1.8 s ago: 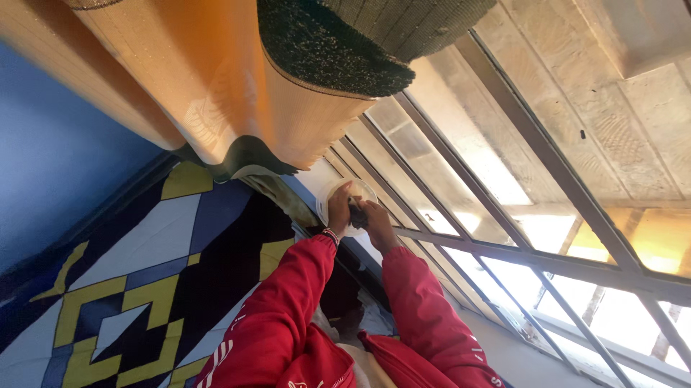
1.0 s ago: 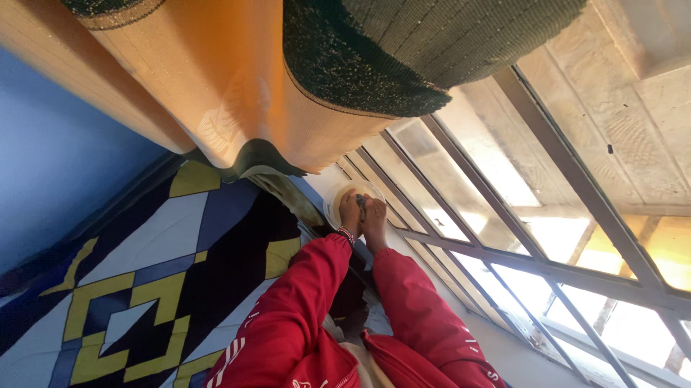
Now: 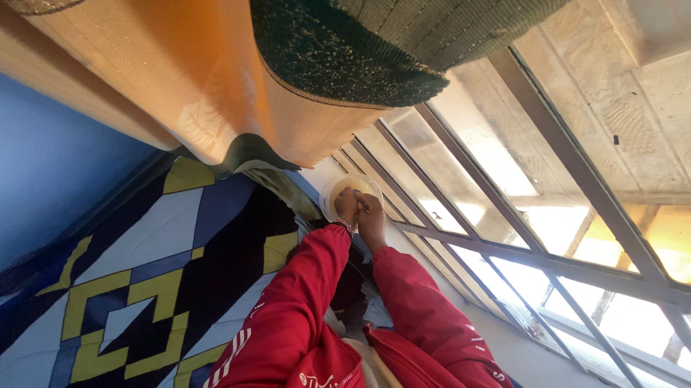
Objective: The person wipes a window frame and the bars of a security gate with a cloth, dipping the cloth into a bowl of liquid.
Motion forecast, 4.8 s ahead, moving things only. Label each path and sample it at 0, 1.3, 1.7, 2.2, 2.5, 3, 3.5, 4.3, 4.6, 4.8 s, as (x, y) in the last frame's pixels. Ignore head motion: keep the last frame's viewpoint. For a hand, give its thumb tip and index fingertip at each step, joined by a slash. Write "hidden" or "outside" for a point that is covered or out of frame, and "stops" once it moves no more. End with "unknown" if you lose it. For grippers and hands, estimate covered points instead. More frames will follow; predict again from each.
blue-grey cloth: (360, 202) (365, 202) (362, 205) (359, 207) (361, 209) (370, 206) (379, 229) (425, 277) (435, 312) (437, 325)
left hand: (348, 182)/(356, 185) (357, 187)/(354, 177) (357, 182)/(355, 186) (345, 180)/(357, 189) (346, 177)/(357, 191) (355, 189)/(361, 185) (353, 209)/(358, 205) (429, 298)/(433, 271) (419, 284)/(428, 279) (429, 298)/(440, 289)
right hand: (361, 206)/(358, 195) (361, 206)/(369, 194) (362, 207)/(359, 197) (359, 208)/(356, 199) (362, 209)/(358, 200) (369, 212)/(378, 200) (412, 220)/(398, 213) (435, 281)/(438, 272) (485, 321)/(473, 305) (487, 331)/(472, 312)

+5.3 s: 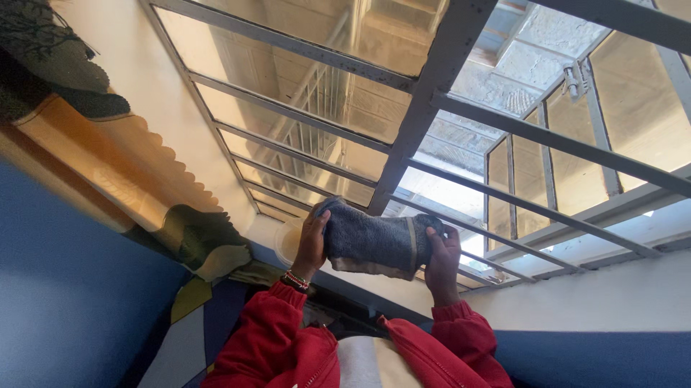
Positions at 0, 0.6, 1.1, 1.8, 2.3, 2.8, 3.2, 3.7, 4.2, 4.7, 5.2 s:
blue-grey cloth: (376, 240) (379, 241) (390, 254) (369, 263) (404, 257) (372, 259) (376, 284) (372, 254) (374, 267) (362, 251) (362, 258)
left hand: (325, 211)/(337, 201) (426, 265)/(429, 237) (375, 228)/(412, 233) (401, 269)/(407, 259) (410, 286)/(411, 262) (360, 244)/(371, 240) (380, 256)/(386, 246) (364, 244)/(368, 234) (332, 231)/(359, 224) (353, 253)/(359, 235) (338, 249)/(342, 226)
right hand: (430, 229)/(432, 222) (408, 263)/(392, 251) (425, 248)/(400, 242) (387, 267)/(382, 262) (413, 242)/(399, 239) (397, 247)/(392, 244) (398, 254)/(389, 243) (389, 251)/(388, 241) (392, 229)/(378, 228) (394, 235)/(373, 235) (385, 250)/(380, 229)

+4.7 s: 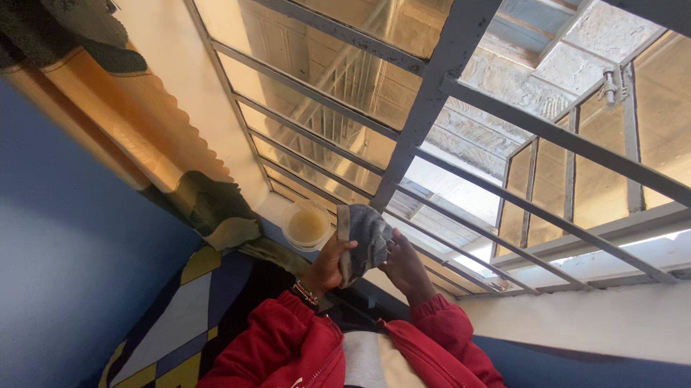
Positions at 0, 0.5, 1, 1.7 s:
blue-grey cloth: (364, 240) (363, 248) (369, 187) (358, 239)
left hand: (354, 241)/(364, 224) (341, 234)/(349, 213) (318, 217)/(325, 191) (320, 216)/(330, 210)
right hand: (398, 230)/(378, 228) (387, 244)/(386, 222) (389, 231)/(406, 194) (395, 226)/(393, 214)

